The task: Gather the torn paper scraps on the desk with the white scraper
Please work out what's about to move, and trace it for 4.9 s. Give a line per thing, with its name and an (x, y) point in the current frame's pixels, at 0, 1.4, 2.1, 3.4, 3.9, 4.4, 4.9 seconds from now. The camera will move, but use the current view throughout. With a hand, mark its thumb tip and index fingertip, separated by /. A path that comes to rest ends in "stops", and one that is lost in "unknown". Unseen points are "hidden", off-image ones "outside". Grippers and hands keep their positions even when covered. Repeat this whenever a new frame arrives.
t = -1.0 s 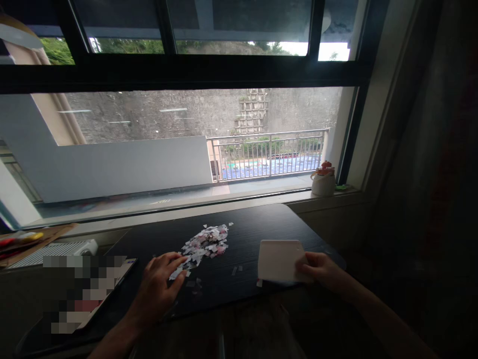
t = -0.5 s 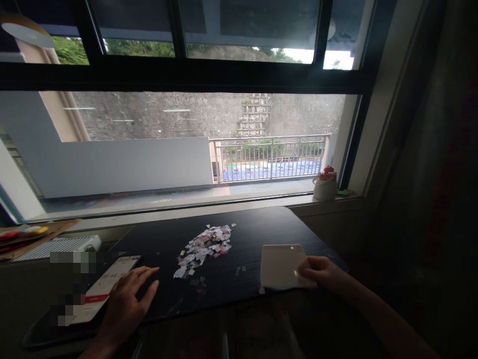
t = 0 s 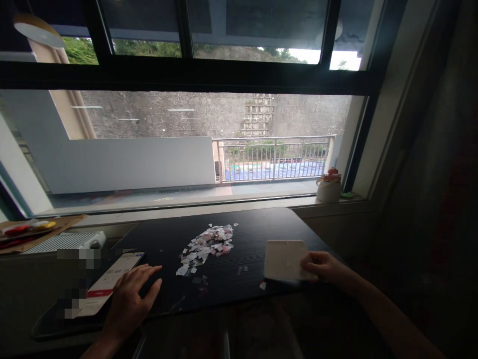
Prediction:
white plastic scraper: (287, 261) (253, 258) (253, 264) (229, 275) (229, 261) (225, 261) (230, 267)
right hand: (298, 265)/(300, 267) (262, 268)/(263, 270) (263, 267)/(264, 264) (241, 278)/(240, 273) (242, 265)/(242, 264) (242, 268)/(241, 269) (246, 274)/(244, 274)

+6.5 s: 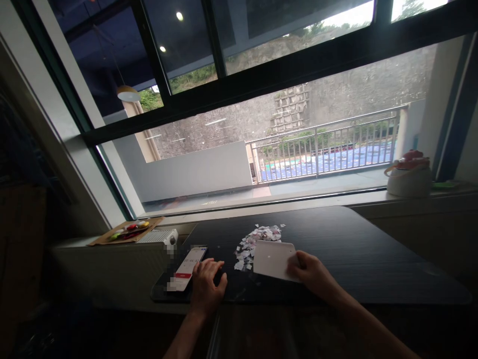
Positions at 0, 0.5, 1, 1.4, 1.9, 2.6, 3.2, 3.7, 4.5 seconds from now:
white plastic scraper: (275, 260) (266, 272) (272, 274) (271, 279) (290, 244) (265, 249) (274, 265) (278, 252) (276, 259)
right hand: (289, 266)/(290, 267) (282, 277)/(279, 275) (288, 280)/(284, 276) (289, 284)/(284, 281) (301, 254)/(303, 255) (281, 251)/(280, 253) (291, 263)/(293, 267) (292, 257)/(294, 259) (293, 261)/(296, 264)

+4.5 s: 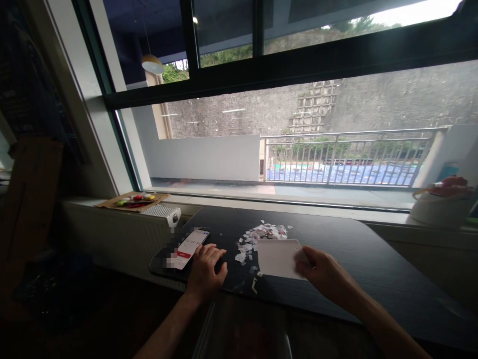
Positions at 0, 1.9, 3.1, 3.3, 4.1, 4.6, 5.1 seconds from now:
white plastic scraper: (280, 258) (305, 270) (312, 278) (317, 283) (359, 283) (296, 260) (269, 260)
right hand: (299, 263)/(301, 267) (325, 276)/(330, 279) (333, 286)/(324, 279) (342, 291)/(332, 285) (376, 295)/(378, 300) (311, 273)/(310, 273) (281, 268)/(276, 264)

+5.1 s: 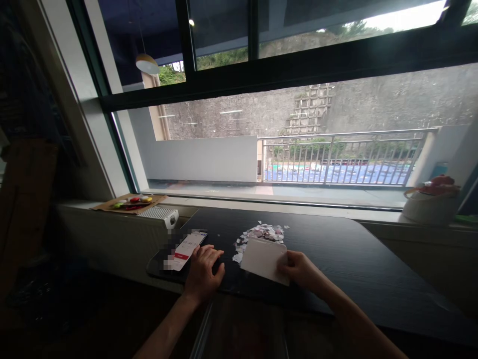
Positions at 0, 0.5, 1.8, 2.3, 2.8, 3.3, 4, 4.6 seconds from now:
white plastic scraper: (266, 260) (266, 274) (255, 249) (282, 254) (286, 254) (294, 252) (333, 269) (326, 273)
right hand: (277, 268)/(273, 264) (281, 283)/(277, 279) (271, 255)/(271, 260) (296, 261)/(295, 264) (304, 261)/(304, 265) (312, 261)/(307, 258) (357, 281)/(350, 277) (348, 286)/(341, 280)

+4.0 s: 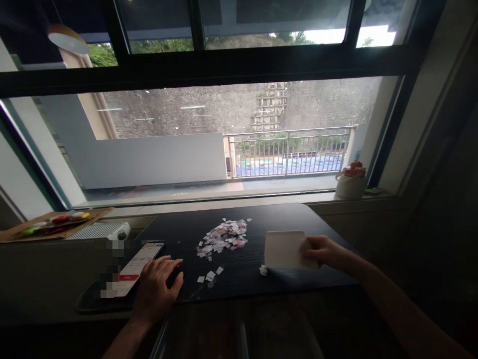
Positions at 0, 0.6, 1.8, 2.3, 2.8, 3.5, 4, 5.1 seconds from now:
white plastic scraper: (286, 250) (282, 255) (286, 271) (248, 254) (237, 263) (234, 268) (230, 273) (250, 263)
left hand: (180, 273)/(182, 262) (180, 273)/(182, 262) (204, 284)/(212, 272) (190, 271)/(195, 261) (177, 265)/(182, 256) (180, 268)/(185, 257) stops
right hand: (302, 256)/(298, 254) (298, 261)/(293, 258) (301, 273)/(294, 272) (262, 260)/(260, 258) (250, 268)/(246, 264) (247, 273)/(243, 270) (244, 277)/(240, 275) (265, 266)/(265, 267)

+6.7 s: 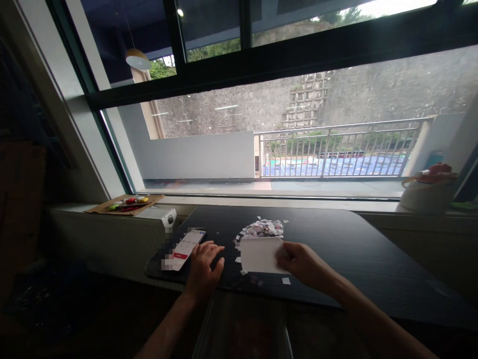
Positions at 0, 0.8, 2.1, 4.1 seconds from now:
white plastic scraper: (262, 255) (330, 265) (284, 258) hidden
left hand: (221, 258)/(225, 250) (221, 259)/(224, 251) (223, 276)/(229, 269) (227, 279)/(231, 267)
right hand: (283, 261)/(286, 265) (350, 277)/(347, 274) (298, 268)/(297, 266) unknown

